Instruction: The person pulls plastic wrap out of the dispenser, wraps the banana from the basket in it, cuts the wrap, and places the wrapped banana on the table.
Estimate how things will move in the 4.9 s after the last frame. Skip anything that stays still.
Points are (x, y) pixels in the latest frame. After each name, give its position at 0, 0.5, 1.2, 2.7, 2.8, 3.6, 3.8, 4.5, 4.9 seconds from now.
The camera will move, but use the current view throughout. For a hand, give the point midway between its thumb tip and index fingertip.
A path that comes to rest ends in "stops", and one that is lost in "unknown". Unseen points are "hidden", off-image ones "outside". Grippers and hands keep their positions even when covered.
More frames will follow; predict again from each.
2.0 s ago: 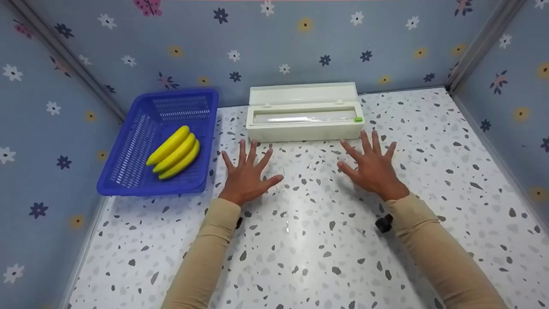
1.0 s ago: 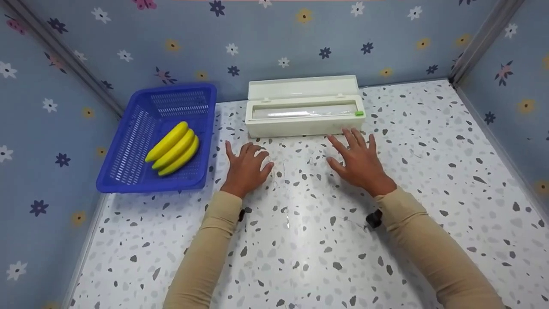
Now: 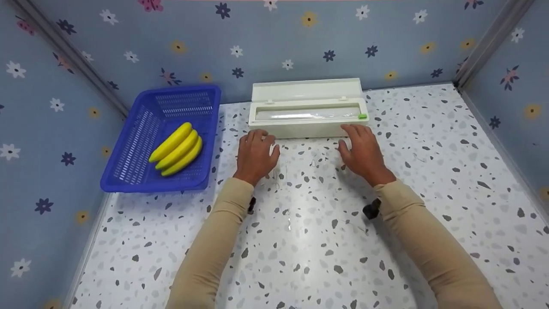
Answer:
left hand: (269, 138) (276, 123) (282, 122) (277, 114) stops
right hand: (335, 129) (336, 122) (335, 117) (329, 120) (330, 120) (322, 120) (311, 121) (329, 118) (332, 116)

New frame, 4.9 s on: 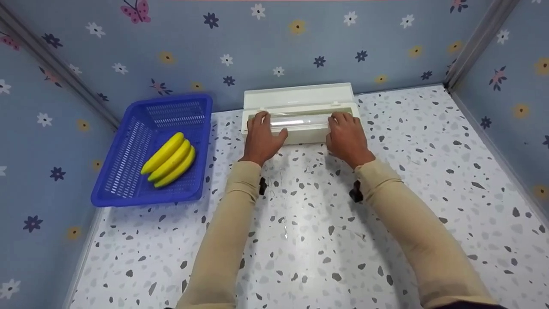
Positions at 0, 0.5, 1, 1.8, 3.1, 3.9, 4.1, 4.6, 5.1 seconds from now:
left hand: (272, 118) (271, 121) (266, 124) (267, 127) (252, 123) (249, 121) (249, 121) (251, 118) (250, 114)

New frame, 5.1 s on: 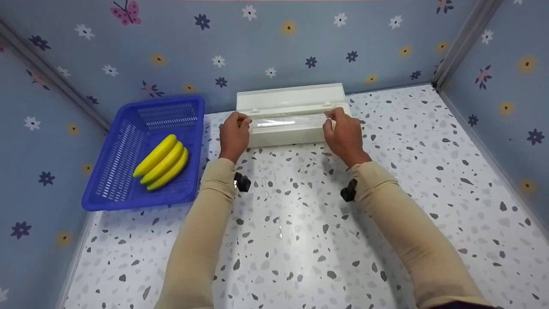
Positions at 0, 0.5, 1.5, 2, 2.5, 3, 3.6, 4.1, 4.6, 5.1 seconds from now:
clear plastic wrap: (289, 120) (289, 117) (289, 115) stops
left hand: (243, 115) (243, 111) (241, 107) (240, 106) (240, 105) (238, 105) (236, 102) (236, 100) (235, 101) (234, 106)
right hand: (322, 112) (320, 107) (322, 101) (324, 98) (324, 93) (324, 92) (325, 87) (327, 84) (328, 86) (330, 91)

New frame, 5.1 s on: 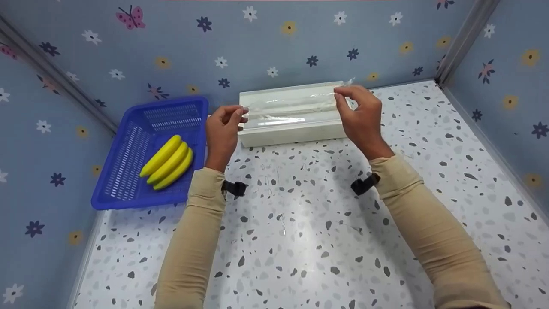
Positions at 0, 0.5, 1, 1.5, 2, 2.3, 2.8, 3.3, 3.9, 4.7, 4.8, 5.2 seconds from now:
clear plastic wrap: (292, 109) (292, 113) (292, 116) (293, 121) (294, 125) (291, 127) stops
left hand: (237, 105) (236, 110) (236, 118) (237, 124) (238, 130) (237, 134) stops
right hand: (330, 88) (330, 92) (333, 100) (334, 109) (335, 115) (332, 121) (332, 122) (334, 124) (335, 123) (337, 126) stops

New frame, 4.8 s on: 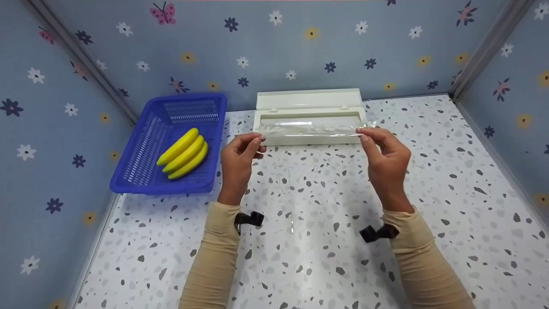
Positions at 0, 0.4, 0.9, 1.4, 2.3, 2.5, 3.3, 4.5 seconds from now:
right hand: (355, 129) (357, 129) (358, 130) (359, 132) (358, 131) (358, 132) (362, 135) (362, 143)

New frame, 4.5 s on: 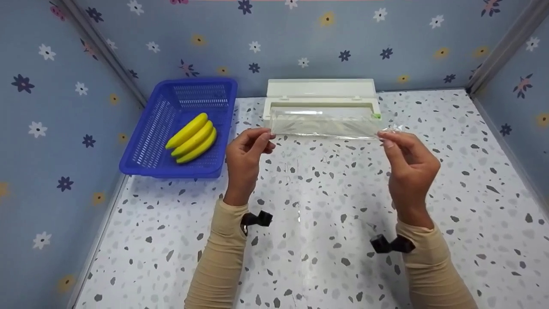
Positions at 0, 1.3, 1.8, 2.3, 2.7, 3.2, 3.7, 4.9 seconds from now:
clear plastic wrap: (325, 126) (323, 120) (328, 122) (330, 122) (332, 111) (331, 104) (332, 111) (328, 143)
left hand: (263, 130) (260, 120) (263, 120) (265, 122) (265, 105) (262, 97) (259, 111) (274, 157)
right hand: (378, 134) (378, 133) (391, 130) (396, 130) (400, 106) (403, 94) (406, 103) (378, 155)

